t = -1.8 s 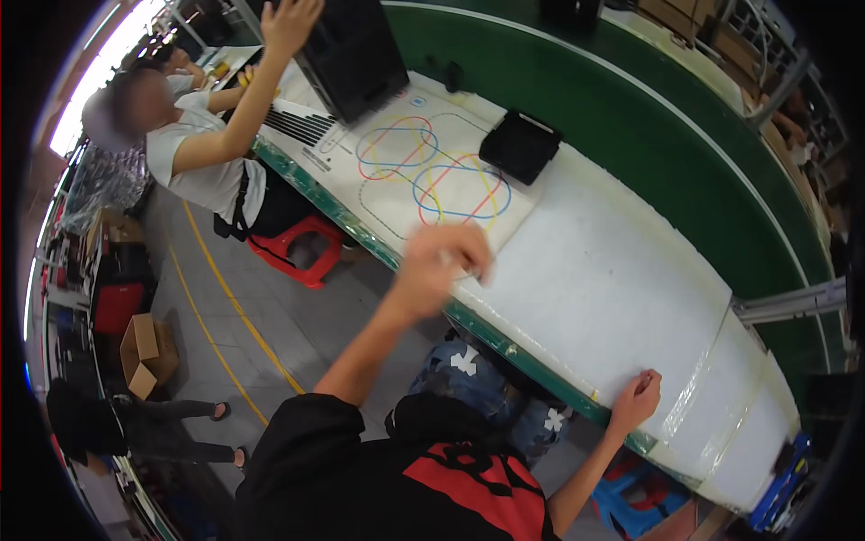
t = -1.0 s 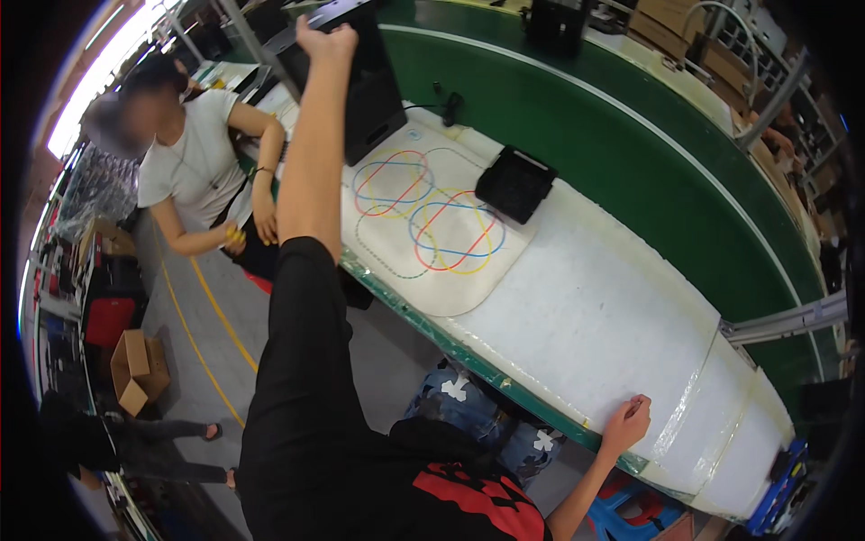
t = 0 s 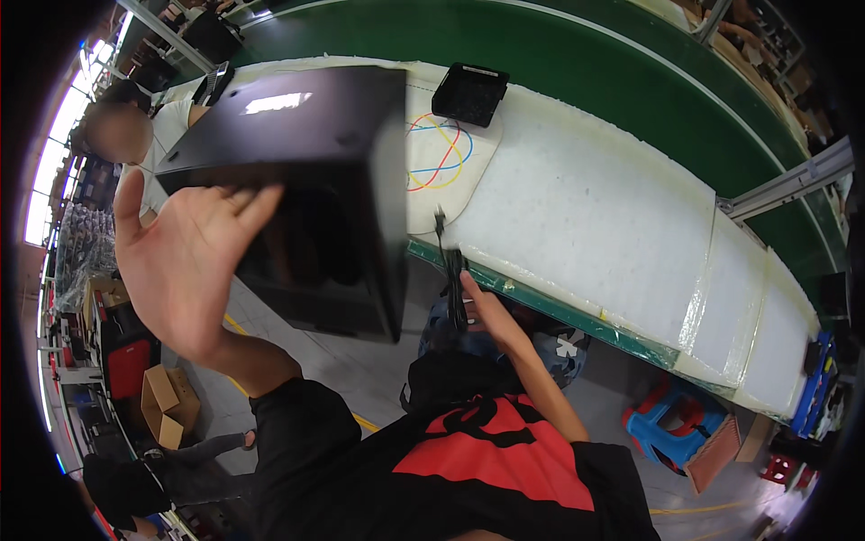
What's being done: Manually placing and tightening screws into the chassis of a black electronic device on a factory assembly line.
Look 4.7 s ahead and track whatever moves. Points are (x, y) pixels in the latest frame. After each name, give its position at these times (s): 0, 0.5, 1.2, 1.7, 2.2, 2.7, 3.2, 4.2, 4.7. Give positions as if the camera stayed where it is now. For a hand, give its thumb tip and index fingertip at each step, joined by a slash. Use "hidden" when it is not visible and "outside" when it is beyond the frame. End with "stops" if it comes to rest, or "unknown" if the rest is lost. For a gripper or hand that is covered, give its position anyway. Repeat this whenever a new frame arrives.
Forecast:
black electronic device with power cord: (311, 196) (518, 213) (618, 201) (606, 202) (612, 168) stops
small black screw: hidden hidden hidden hidden hidden hidden hidden (559, 244) (582, 254)
small black screw: hidden hidden hidden hidden hidden hidden hidden (554, 227) (576, 239)
left hand: (133, 177)/(229, 139) (254, 117)/(458, 124) (486, 182)/(501, 183) (452, 213)/(470, 211) (484, 153)/(504, 145) (467, 104)/(466, 90) (467, 92)/(467, 90) (551, 230)/(555, 219) (569, 245)/(575, 235)
right hand: (463, 279)/(461, 296) (631, 339)/(613, 332) (768, 139)/(765, 162) (771, 261)/(763, 237) (717, 254)/(704, 235) (688, 285)/(687, 279) (688, 283)/(687, 278) (563, 250)/(582, 245) (582, 261)/(613, 259)

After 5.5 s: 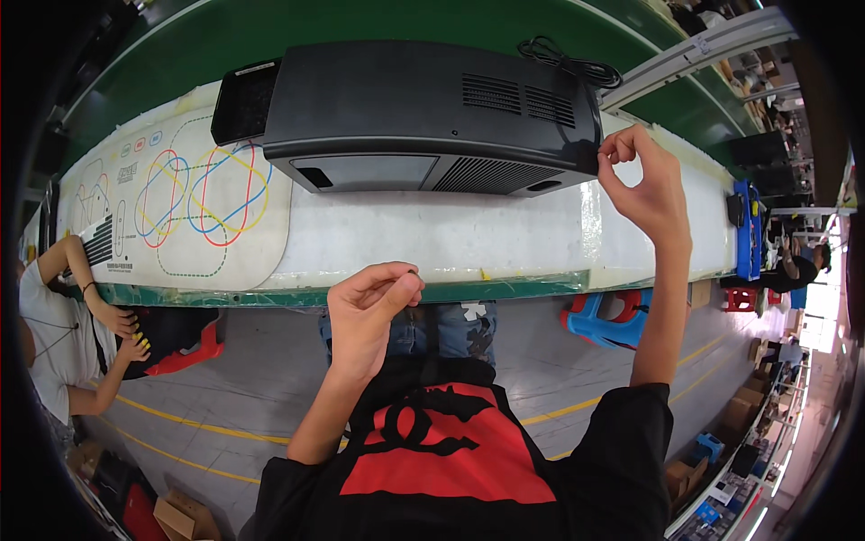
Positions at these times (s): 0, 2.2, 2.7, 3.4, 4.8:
small black screw: (603, 153) (584, 153) (578, 148) hidden hidden
left hand: (407, 281)/(412, 268) (440, 305)/(443, 302) (420, 298)/(422, 299) (369, 309)/(394, 299) (307, 283)/(328, 288)
right hand: (611, 157)/(630, 157) (595, 160)/(611, 170) (591, 156)/(608, 166) (530, 244)/(549, 257) (475, 123)/(452, 79)

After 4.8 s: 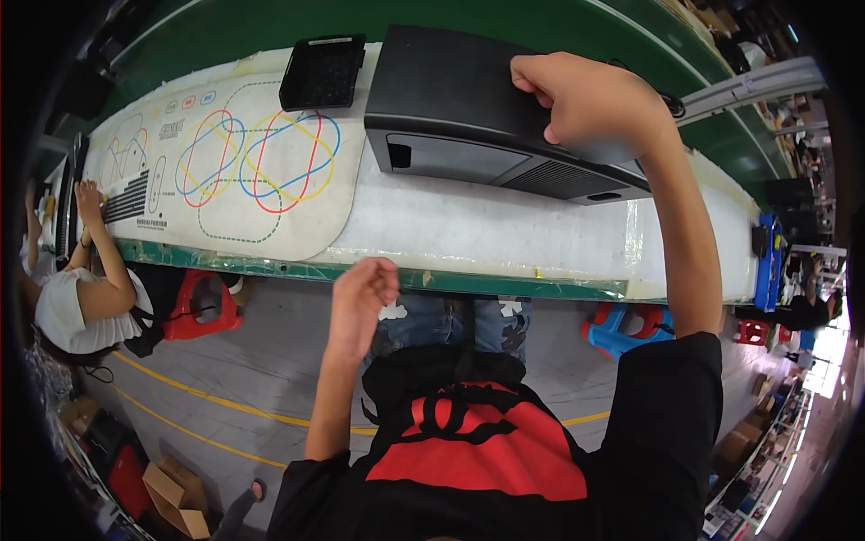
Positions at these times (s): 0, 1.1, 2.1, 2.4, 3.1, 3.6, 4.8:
black electronic device with power cord: (487, 111) (521, 147) (504, 150) stops
small black screw: hidden hidden hidden hidden hidden (506, 253) (659, 152)
left hand: (370, 260)/(390, 268) (334, 129)/(351, 94) (320, 80)/(316, 77) (324, 77)/(320, 74) (324, 84)/(344, 65) (491, 236)/(492, 199) (512, 274)/(508, 262)
right hand: (558, 130)/(544, 86) (657, 178)/(645, 166) (655, 291)/(653, 282) (648, 281)/(646, 272) (650, 288)/(656, 273) (507, 256)/(555, 264) (665, 157)/(687, 170)

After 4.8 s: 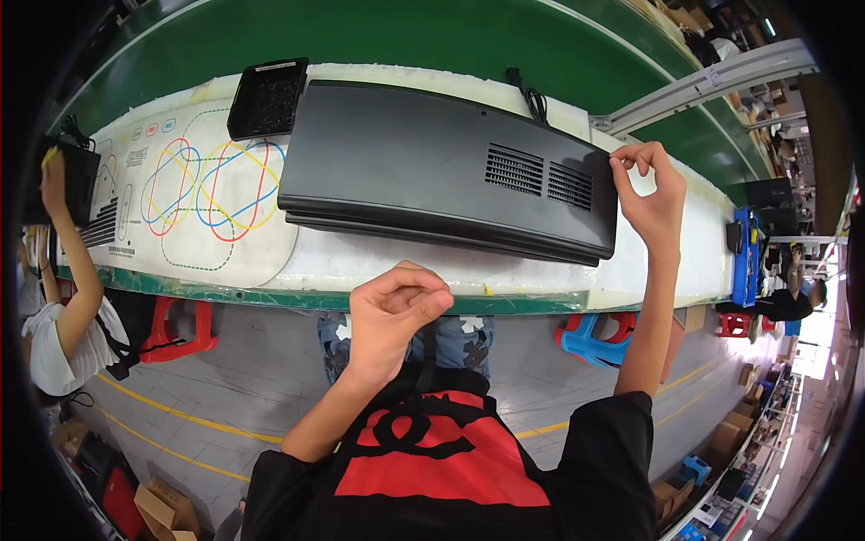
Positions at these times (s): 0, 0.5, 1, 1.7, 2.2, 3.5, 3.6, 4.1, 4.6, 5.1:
black electronic device with power cord: (446, 169) (446, 169) (446, 169) (446, 169) (446, 169) (455, 172) (443, 175) (542, 131) (538, 7) outside
small black screw: hidden hidden (421, 280) (450, 293) (500, 143) hidden hidden hidden hidden hidden
left hand: (446, 299)/(441, 287) (410, 285)/(404, 266) (400, 287)/(414, 253) (437, 287)/(443, 265) (409, 212)/(424, 210) (341, 245)/(296, 197) (353, 250)/(312, 205) (390, 148)/(388, 142) (403, 135)/(410, 150) (429, 129)/(435, 147)
right hand: (619, 162)/(643, 174) (613, 157)/(610, 152) (615, 159)/(610, 147) (477, 296)/(502, 295) (520, 147)/(547, 149) (599, 220)/(572, 171) (584, 218)/(568, 175) (706, 165)/(687, 135) outside outside

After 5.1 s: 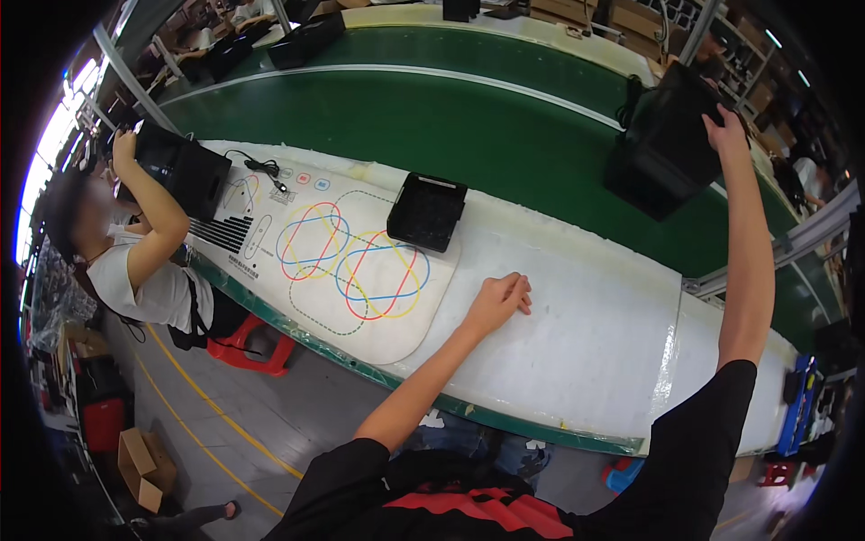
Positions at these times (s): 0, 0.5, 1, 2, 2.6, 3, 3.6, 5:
black electronic device with power cord: (669, 142) (711, 229) stops
left hand: (553, 279)/(554, 294) (525, 276)/(527, 291) (515, 271)/(519, 281) (471, 353)/(489, 329) (463, 366)/(483, 343) (468, 351)/(484, 327) (396, 414)/(399, 412) (410, 476)/(409, 438)

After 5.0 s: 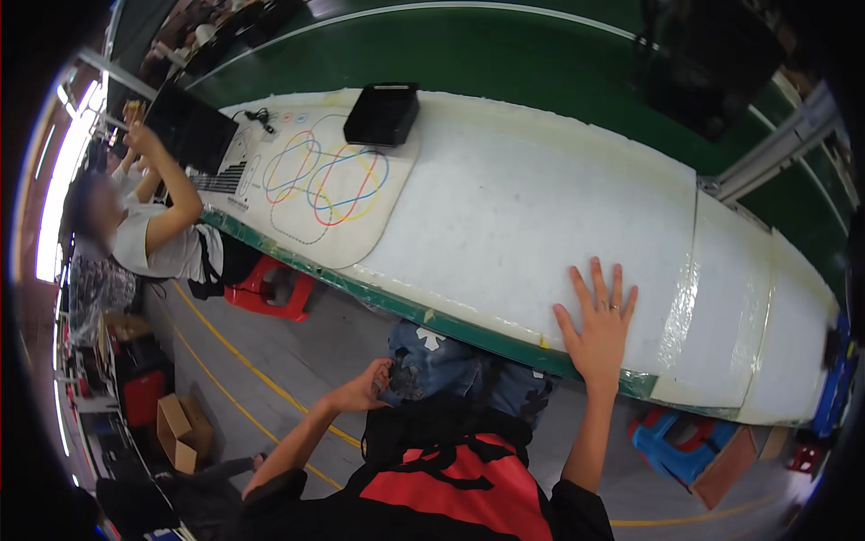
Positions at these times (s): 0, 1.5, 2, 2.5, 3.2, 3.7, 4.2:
black electronic device with power cord: (192, 128) (192, 128) (192, 128) (192, 128) (192, 128) (192, 128) (264, 117)
left hand: (393, 405)/(394, 363) (405, 149)/(361, 101) (406, 149)/(364, 100) (404, 141)/(351, 102) (327, 221)/(332, 206) (159, 165)/(172, 135) (157, 143)/(179, 124)
right hand: (564, 307)/(578, 271) (575, 283)/(589, 269) (577, 283)/(589, 269) unknown

